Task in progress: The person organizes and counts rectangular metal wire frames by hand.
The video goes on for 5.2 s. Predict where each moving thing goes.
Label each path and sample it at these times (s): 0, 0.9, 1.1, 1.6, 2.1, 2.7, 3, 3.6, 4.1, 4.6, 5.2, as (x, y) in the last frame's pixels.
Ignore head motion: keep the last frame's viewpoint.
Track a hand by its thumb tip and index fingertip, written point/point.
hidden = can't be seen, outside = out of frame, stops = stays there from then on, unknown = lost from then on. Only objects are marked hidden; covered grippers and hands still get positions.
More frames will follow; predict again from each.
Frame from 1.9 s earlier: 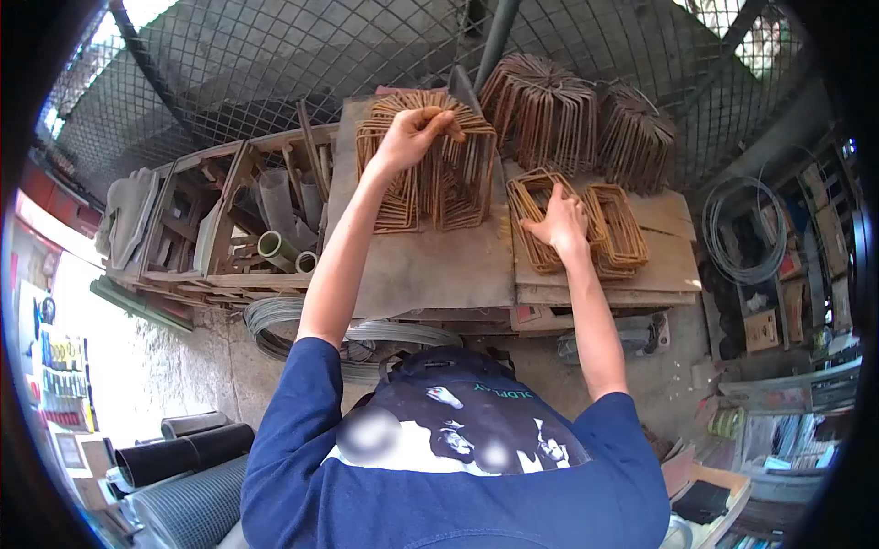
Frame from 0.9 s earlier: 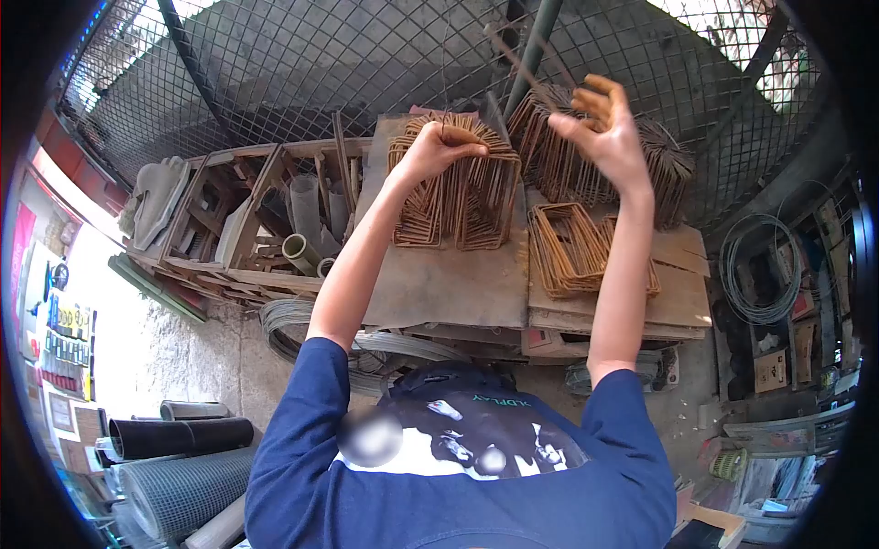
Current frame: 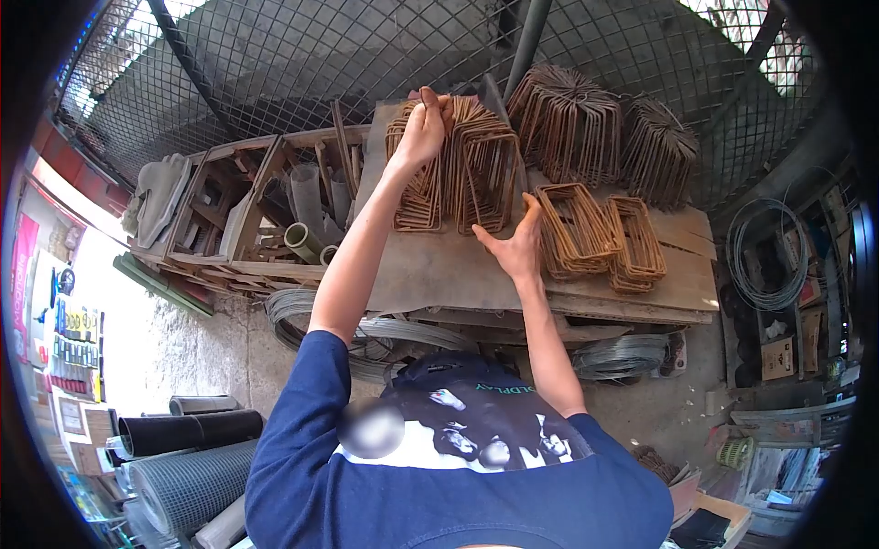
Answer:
left hand: (431, 87)/(441, 122) (452, 74)/(456, 105) (483, 124)/(476, 114) (487, 103)/(480, 121) (486, 104)/(483, 114) (484, 105)/(484, 104) (477, 69)/(466, 88) (461, 141)/(461, 124) (469, 131)/(474, 126) (474, 119)/(481, 121) (474, 121)/(481, 124)
right hand: (477, 226)/(525, 193) (467, 79)/(466, 86) (472, 76)/(467, 86) (458, 153)/(498, 117) (456, 162)/(482, 117) (451, 135)/(469, 105) (444, 128)/(447, 118) (431, 99)/(433, 95) (530, 183)/(571, 155) (557, 233)/(598, 197) (547, 241)/(591, 202)

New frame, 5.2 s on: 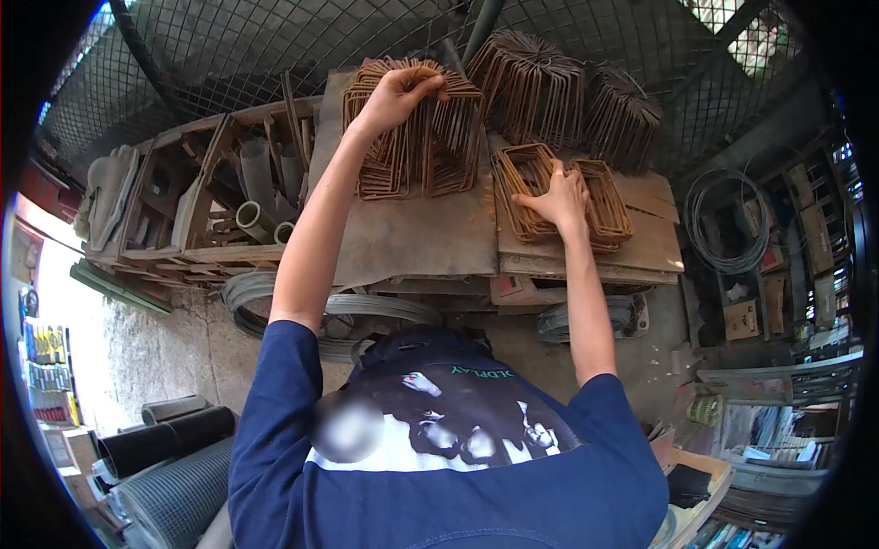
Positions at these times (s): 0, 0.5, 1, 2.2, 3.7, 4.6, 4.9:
large bundle of rusty wire frames: (415, 132) (408, 131) (402, 133) (419, 126) (415, 118) (419, 114) (420, 112)
rusty rectangular wire frame: (533, 185) (545, 152) (560, 164) outside hidden hidden hidden
thin tie wire: hidden hidden hidden hidden (430, 32) (407, 8) (392, 9)
left hand: (439, 80)/(445, 84) (440, 81)/(446, 83) (440, 80)/(446, 83) (449, 77)/(454, 79) (402, 14)/(408, 61) (397, 25)/(408, 58) (381, 27)/(396, 55)
right hand: (513, 203)/(556, 164) (569, 154)/(569, 142) (589, 166)/(587, 156) (570, 35)/(604, 17) (471, 43)/(461, 65) outside/(456, 2) outside/(474, 11)

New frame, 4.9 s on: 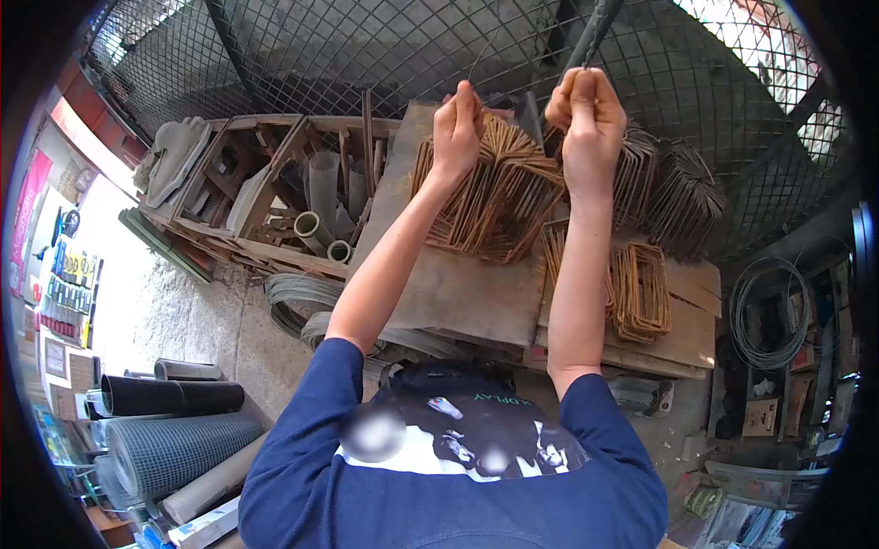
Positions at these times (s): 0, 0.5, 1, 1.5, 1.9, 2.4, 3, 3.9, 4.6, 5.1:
large bundle of rusty wire frames: (488, 189) (486, 200) (479, 208) (475, 197) (470, 194) (472, 184) (472, 187) (442, 173) (450, 183) (448, 186)
thin tie wire: (475, 71) (496, 81) (524, 92) (549, 60) (598, 62) (556, 1) (571, 38) (536, 24) (532, 45) (529, 60)
left hand: (463, 86)/(475, 118) (488, 82)/(496, 119) (518, 111)/(511, 124) (442, 174)/(411, 148) (431, 149)/(423, 121) (430, 163)/(410, 132) (447, 187)/(406, 161) (470, 184)/(433, 156) (427, 195)/(384, 178) (409, 173)/(395, 154)
right hand: (578, 68)/(557, 93) (566, 67)/(545, 88) (532, 40)/(543, 57) (548, 49)/(536, 104) (583, 58)/(565, 112) outside/(534, 38) (573, 27)/(563, 88) (527, 16)/(524, 70) (535, 29)/(529, 90) (529, 42)/(520, 100)

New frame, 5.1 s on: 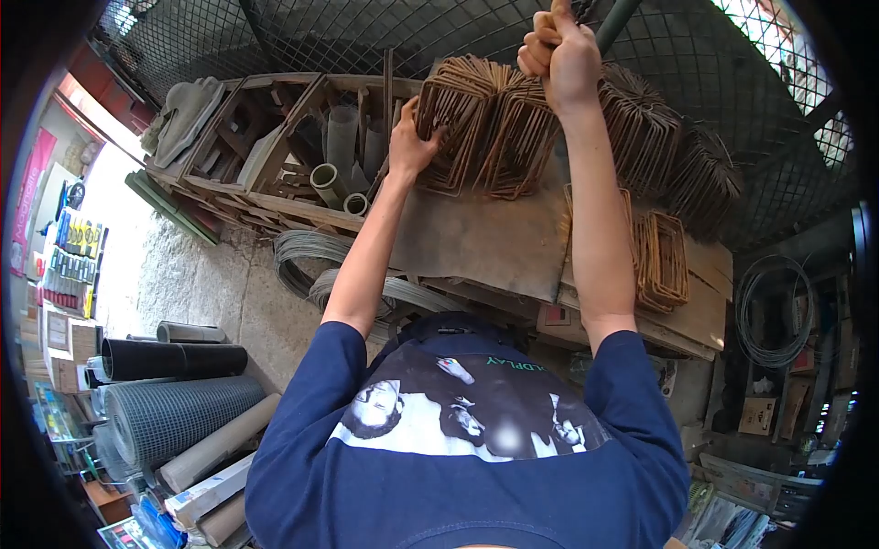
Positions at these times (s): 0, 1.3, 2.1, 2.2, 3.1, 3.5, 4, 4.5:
rusty rectangular wire frame: hidden hidden hidden hidden (601, 218) (594, 216) (603, 219) (617, 203)
thin tie wire: (577, 11) (528, 49) (530, 43) (533, 39) (517, 48) (512, 44) (517, 52) (520, 57)
left hand: (439, 121)/(426, 101) (531, 61)/(523, 86) (534, 62)/(531, 89) (534, 66)/(533, 90) (538, 76)/(531, 82) (535, 80)/(532, 82) stops
right hand: outside/(566, 46) (485, 156)/(563, 132) (434, 198)/(480, 168) (431, 200)/(479, 168) (583, 252)/(628, 223) (580, 249)/(624, 224) (588, 246)/(634, 220) (622, 218)/(627, 225)

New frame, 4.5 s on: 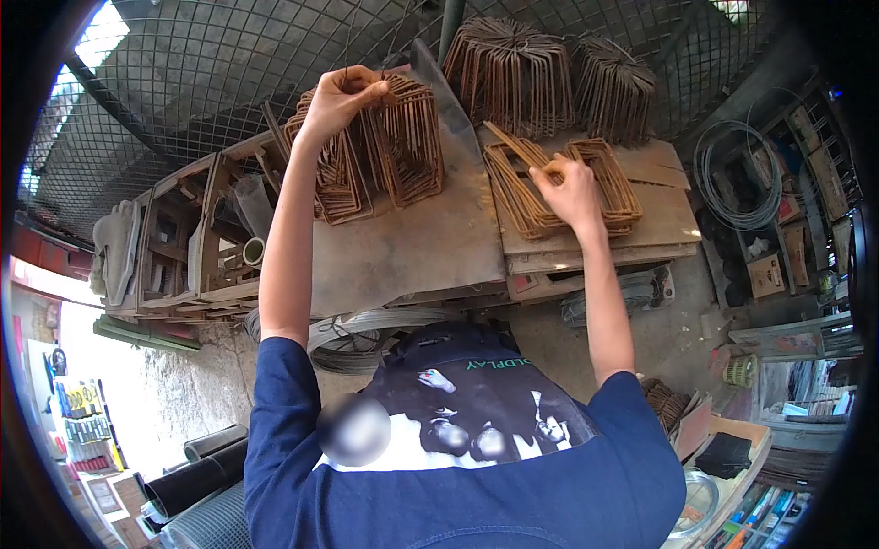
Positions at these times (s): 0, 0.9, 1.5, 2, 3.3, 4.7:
rusty rectangular wire frame: (525, 154) (519, 154) (513, 180) (499, 175) (429, 124) hidden
thin tie wire: (360, 66) (358, 62) (353, 64) (352, 64) (332, 51) (323, 44)
left hand: (386, 84)/(385, 87) (386, 85)/(386, 87) (386, 86)/(386, 89) (387, 86)/(386, 89) (336, 55)/(372, 64) (331, 61)/(367, 103)
right hand: (535, 168)/(545, 170) (546, 172)/(540, 166) (530, 219)/(538, 167) (543, 226)/(538, 167) (444, 187)/(481, 134) (474, 160)/(501, 110)

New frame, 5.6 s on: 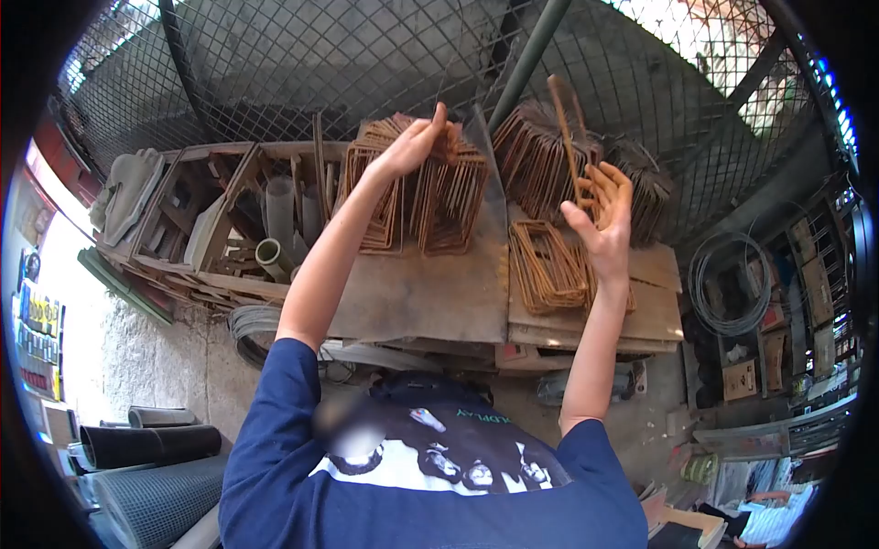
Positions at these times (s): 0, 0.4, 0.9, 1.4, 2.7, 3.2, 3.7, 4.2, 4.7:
large bundle of rusty wire frames: (416, 185) (413, 186) (409, 189) (412, 190) (416, 192) (418, 193) (424, 191) (432, 196) (434, 197)
rusty rectangular wire frame: (574, 144) (518, 106) (470, 201) (453, 213) (445, 213) (454, 206) hidden hidden hidden
left hand: (443, 107)/(452, 149) (443, 106)/(455, 147) (427, 96)/(456, 128) (428, 102)/(456, 138) (423, 95)/(431, 146) (422, 95)/(433, 147) (426, 96)/(440, 151) stops
right hand: (561, 207)/(599, 165) (520, 167)/(568, 115) (452, 257)/(496, 220) (474, 160)/(479, 156) (461, 185)/(460, 177) (491, 179)/(508, 165) (527, 267)/(567, 242) (528, 270)/(562, 240) (531, 278)/(558, 260)

